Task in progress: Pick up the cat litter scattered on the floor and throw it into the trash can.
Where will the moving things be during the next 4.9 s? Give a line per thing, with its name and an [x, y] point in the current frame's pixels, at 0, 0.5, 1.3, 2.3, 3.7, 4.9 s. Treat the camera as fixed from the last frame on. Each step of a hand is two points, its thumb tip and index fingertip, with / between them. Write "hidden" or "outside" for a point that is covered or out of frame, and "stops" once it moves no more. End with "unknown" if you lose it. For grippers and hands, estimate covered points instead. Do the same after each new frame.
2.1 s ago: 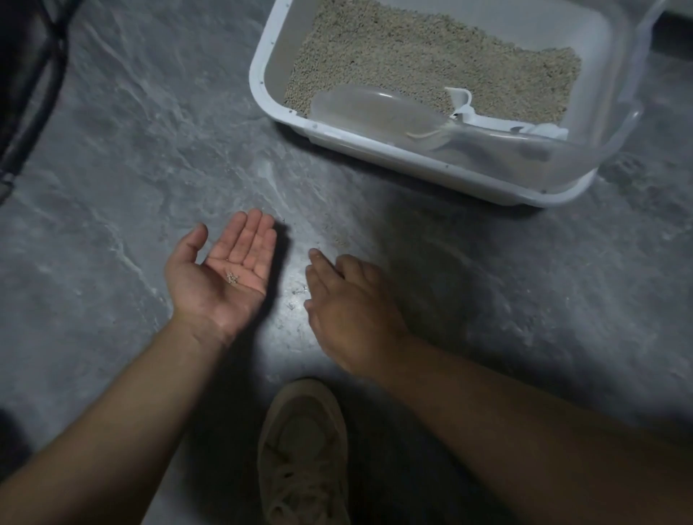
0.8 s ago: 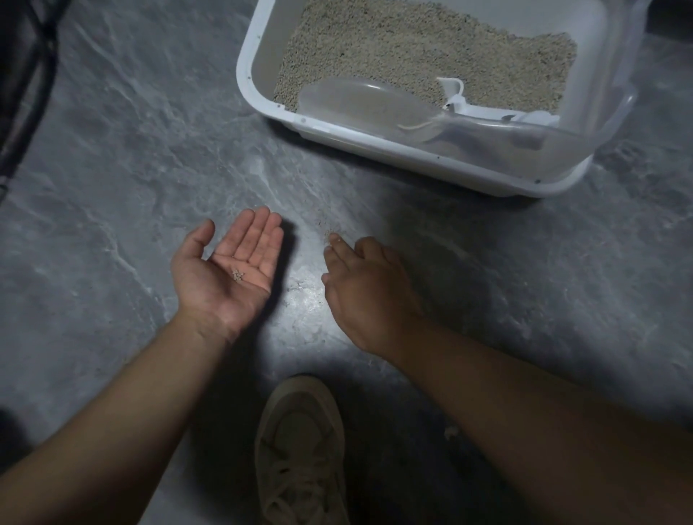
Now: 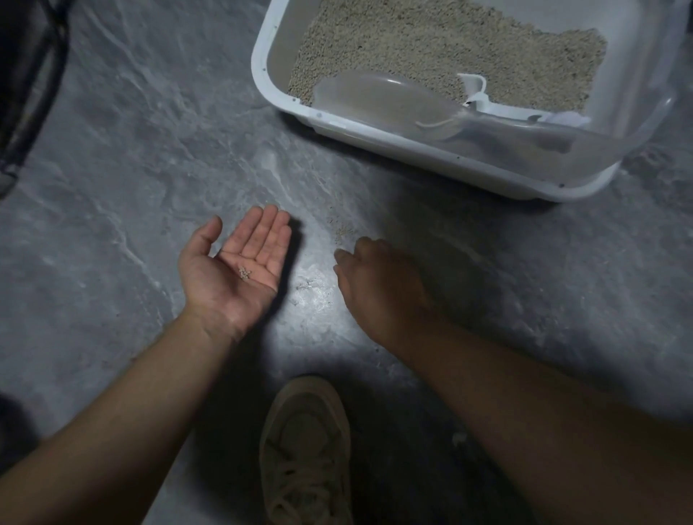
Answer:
left hand: [229, 220]/[268, 213] [226, 219]/[266, 212] [231, 217]/[272, 212] [251, 221]/[291, 215] [231, 217]/[271, 210] [232, 219]/[272, 212]
right hand: [351, 278]/[350, 275] [371, 268]/[374, 275] [336, 240]/[353, 222] [271, 247]/[276, 228] [327, 272]/[355, 234] [341, 225]/[347, 187]

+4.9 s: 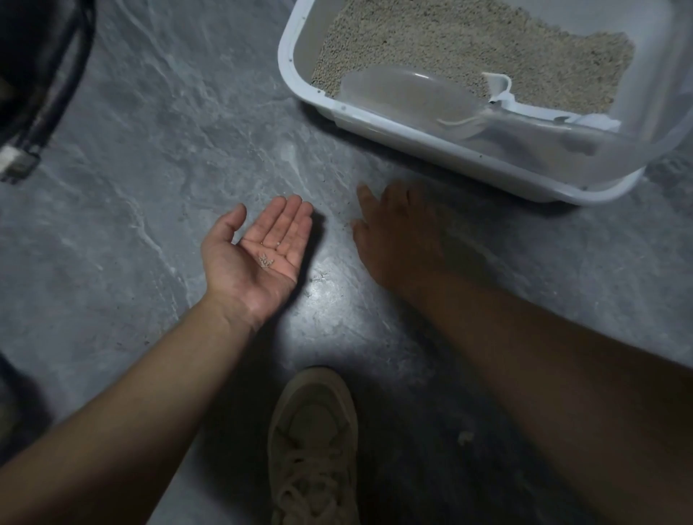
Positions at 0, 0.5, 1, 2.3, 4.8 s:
right hand: [358, 219]/[366, 182] [343, 228]/[355, 216] [359, 221]/[348, 214] [371, 234]/[372, 231] [386, 231]/[378, 234]

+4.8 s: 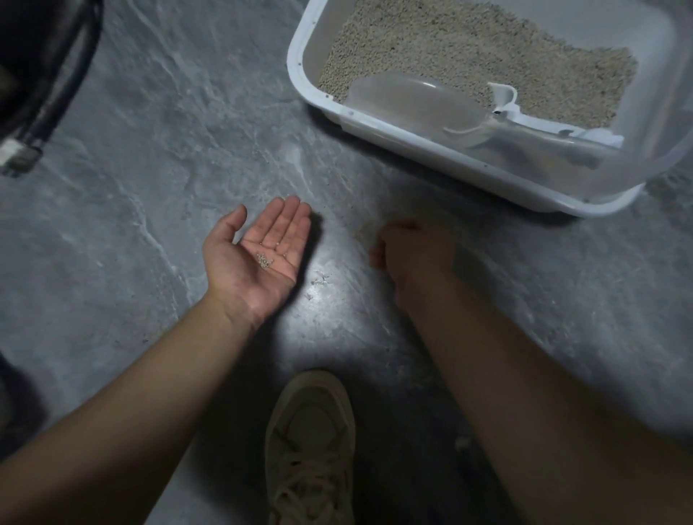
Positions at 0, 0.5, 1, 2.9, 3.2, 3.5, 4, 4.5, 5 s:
right hand: [389, 236]/[381, 239] [368, 239]/[372, 230] [384, 217]/[379, 218] [379, 268]/[373, 255] [362, 236]/[358, 236] [384, 245]/[381, 248] [362, 223]/[363, 201] [346, 210]/[338, 198] [332, 212]/[323, 210]

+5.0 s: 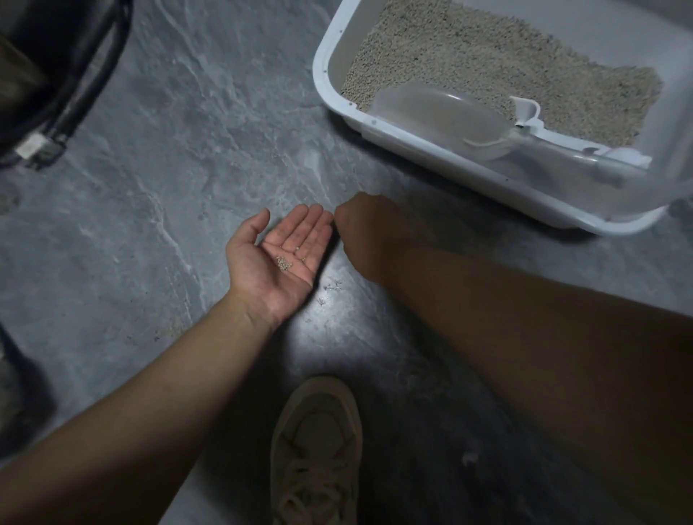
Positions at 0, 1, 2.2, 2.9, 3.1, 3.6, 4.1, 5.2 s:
small handful of beige cat litter granules: [283, 264] [273, 257] [290, 269] [306, 273] [310, 272] [292, 274] [293, 272] [300, 273]
left hand: [277, 214]/[312, 212] [263, 206]/[298, 199] [283, 216]/[319, 213] [305, 221]/[341, 223] [308, 220]/[343, 220] [286, 226]/[319, 221] [286, 224]/[320, 219] [296, 223]/[331, 222]
right hand: [349, 220]/[340, 217] [352, 248]/[346, 223] [381, 243]/[370, 229] [317, 261]/[316, 262] [356, 245]/[356, 254] [378, 248]/[386, 234] [370, 246]/[374, 243] [381, 237]/[377, 230]

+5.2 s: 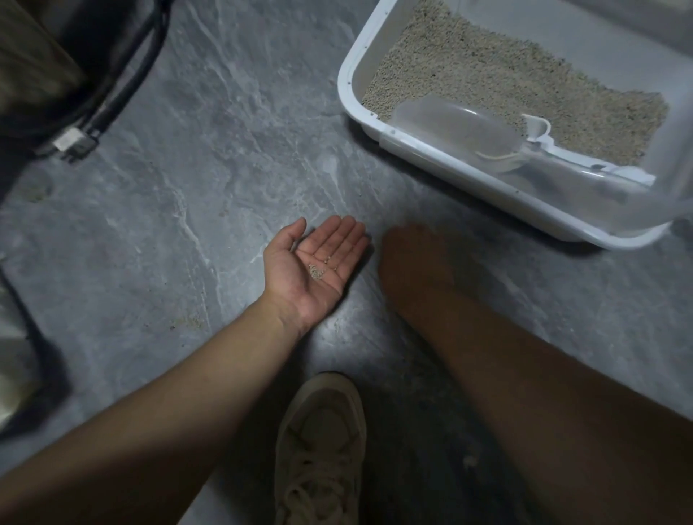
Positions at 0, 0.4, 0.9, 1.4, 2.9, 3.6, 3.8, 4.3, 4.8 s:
right hand: [394, 241]/[390, 235] [344, 259]/[353, 267] unknown

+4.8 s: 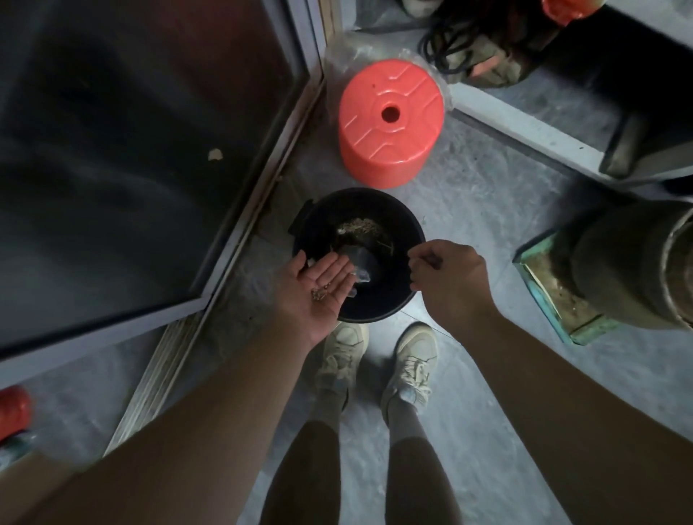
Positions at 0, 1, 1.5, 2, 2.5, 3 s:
left hand: [307, 255]/[343, 260] [310, 223]/[355, 233] [309, 205]/[365, 222] [376, 240]/[365, 215] [374, 233]/[364, 210] [332, 232]/[380, 242]
right hand: [422, 262]/[409, 257] [320, 257]/[319, 241] [350, 232]/[344, 230] [434, 238]/[372, 245] [441, 243]/[383, 247] [346, 229]/[332, 263]

